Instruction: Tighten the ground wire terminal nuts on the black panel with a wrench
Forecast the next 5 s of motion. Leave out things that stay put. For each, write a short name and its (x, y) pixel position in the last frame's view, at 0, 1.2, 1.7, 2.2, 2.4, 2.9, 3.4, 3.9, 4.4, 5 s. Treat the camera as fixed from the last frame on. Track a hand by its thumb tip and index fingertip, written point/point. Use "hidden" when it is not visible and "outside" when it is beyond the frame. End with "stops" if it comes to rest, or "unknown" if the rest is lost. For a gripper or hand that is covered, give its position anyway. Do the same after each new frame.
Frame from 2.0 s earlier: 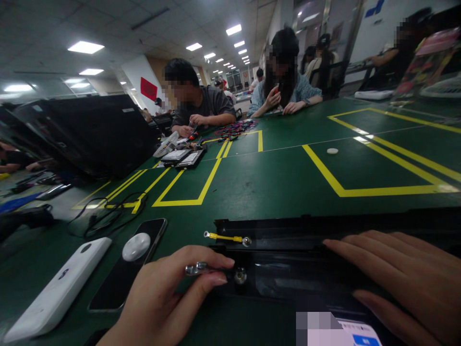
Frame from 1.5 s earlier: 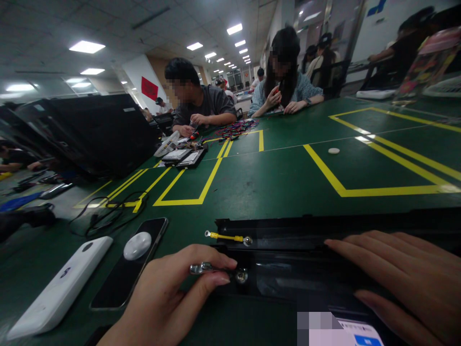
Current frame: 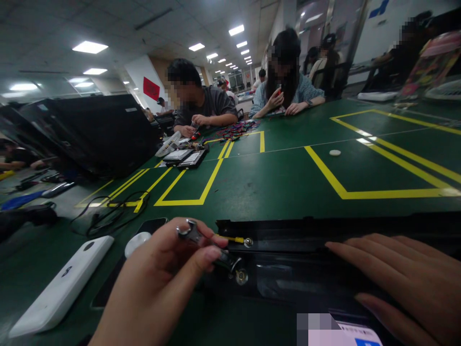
silver open-end wrench: (210, 248) (215, 260) (213, 262) (214, 267) (215, 267) (214, 266) (216, 270) (215, 266) stops
left hand: (214, 247)/(217, 248) (217, 256)/(226, 264) (214, 256)/(225, 260) (214, 260)/(225, 267) (212, 260)/(226, 270) (211, 258)/(228, 265) (213, 261)/(229, 271) (214, 256)/(231, 268) (214, 261)/(225, 265) (215, 257)/(226, 266)

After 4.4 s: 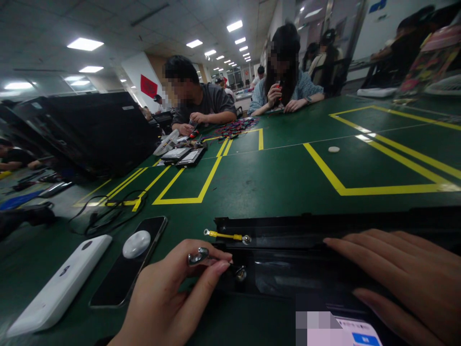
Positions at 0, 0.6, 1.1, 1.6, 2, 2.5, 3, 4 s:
silver open-end wrench: (212, 261) (214, 261) (203, 253) (214, 264) (213, 262) (215, 268) (202, 245) (214, 257)
left hand: (213, 258)/(223, 262) (213, 255)/(224, 263) (204, 248)/(199, 246) (211, 261)/(216, 258) (211, 258)/(220, 257) (215, 264)/(231, 266) (204, 235)/(209, 237) (216, 252)/(227, 266)
right hand: (353, 288)/(315, 244) (352, 289)/(323, 242) (357, 290)/(316, 247) (354, 291)/(315, 247) (353, 290)/(315, 246) (354, 289)/(317, 245) (356, 288)/(320, 246) (341, 279)/(317, 233)

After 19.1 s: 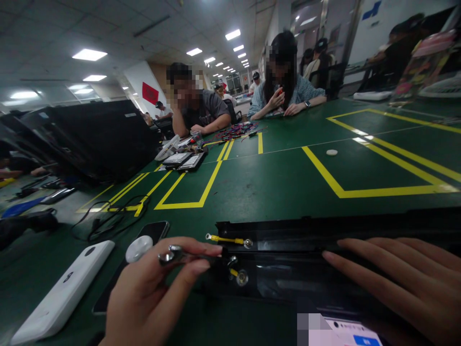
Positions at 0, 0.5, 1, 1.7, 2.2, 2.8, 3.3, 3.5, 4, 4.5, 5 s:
silver open-end wrench: (199, 258) (217, 277) (216, 270) (214, 263) (213, 254) (218, 263) (218, 264) (217, 262) (218, 265) (169, 231) (197, 245)
left hand: (200, 249)/(207, 250) (225, 270)/(226, 270) (213, 264)/(226, 267) (216, 255)/(223, 261) (220, 252)/(218, 258) (222, 256)/(226, 269) (222, 257)/(227, 273) (222, 255)/(221, 271) (223, 259)/(223, 274) (173, 204)/(163, 221) (212, 242)/(196, 240)

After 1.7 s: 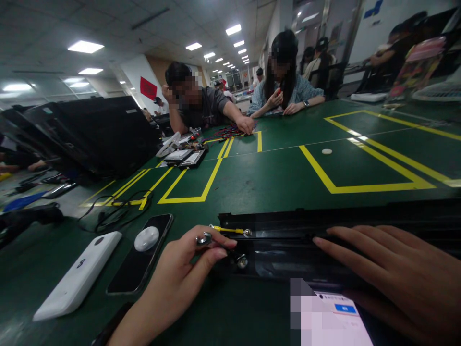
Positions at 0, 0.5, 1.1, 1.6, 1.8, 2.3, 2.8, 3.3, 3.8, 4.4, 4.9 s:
silver open-end wrench: (218, 247) (218, 239) (222, 247) (222, 247) (221, 246) (222, 248) (178, 219) (203, 232) (215, 247) (217, 247) (216, 242)
left hand: (220, 241)/(227, 245) (224, 238)/(223, 242) (225, 242)/(230, 251) (225, 243)/(230, 254) (225, 241)/(225, 253) (226, 244)/(227, 254) (182, 196)/(173, 210) (216, 230)/(202, 228) (222, 250)/(220, 249) (223, 249)/(225, 248) (218, 240)/(220, 237)

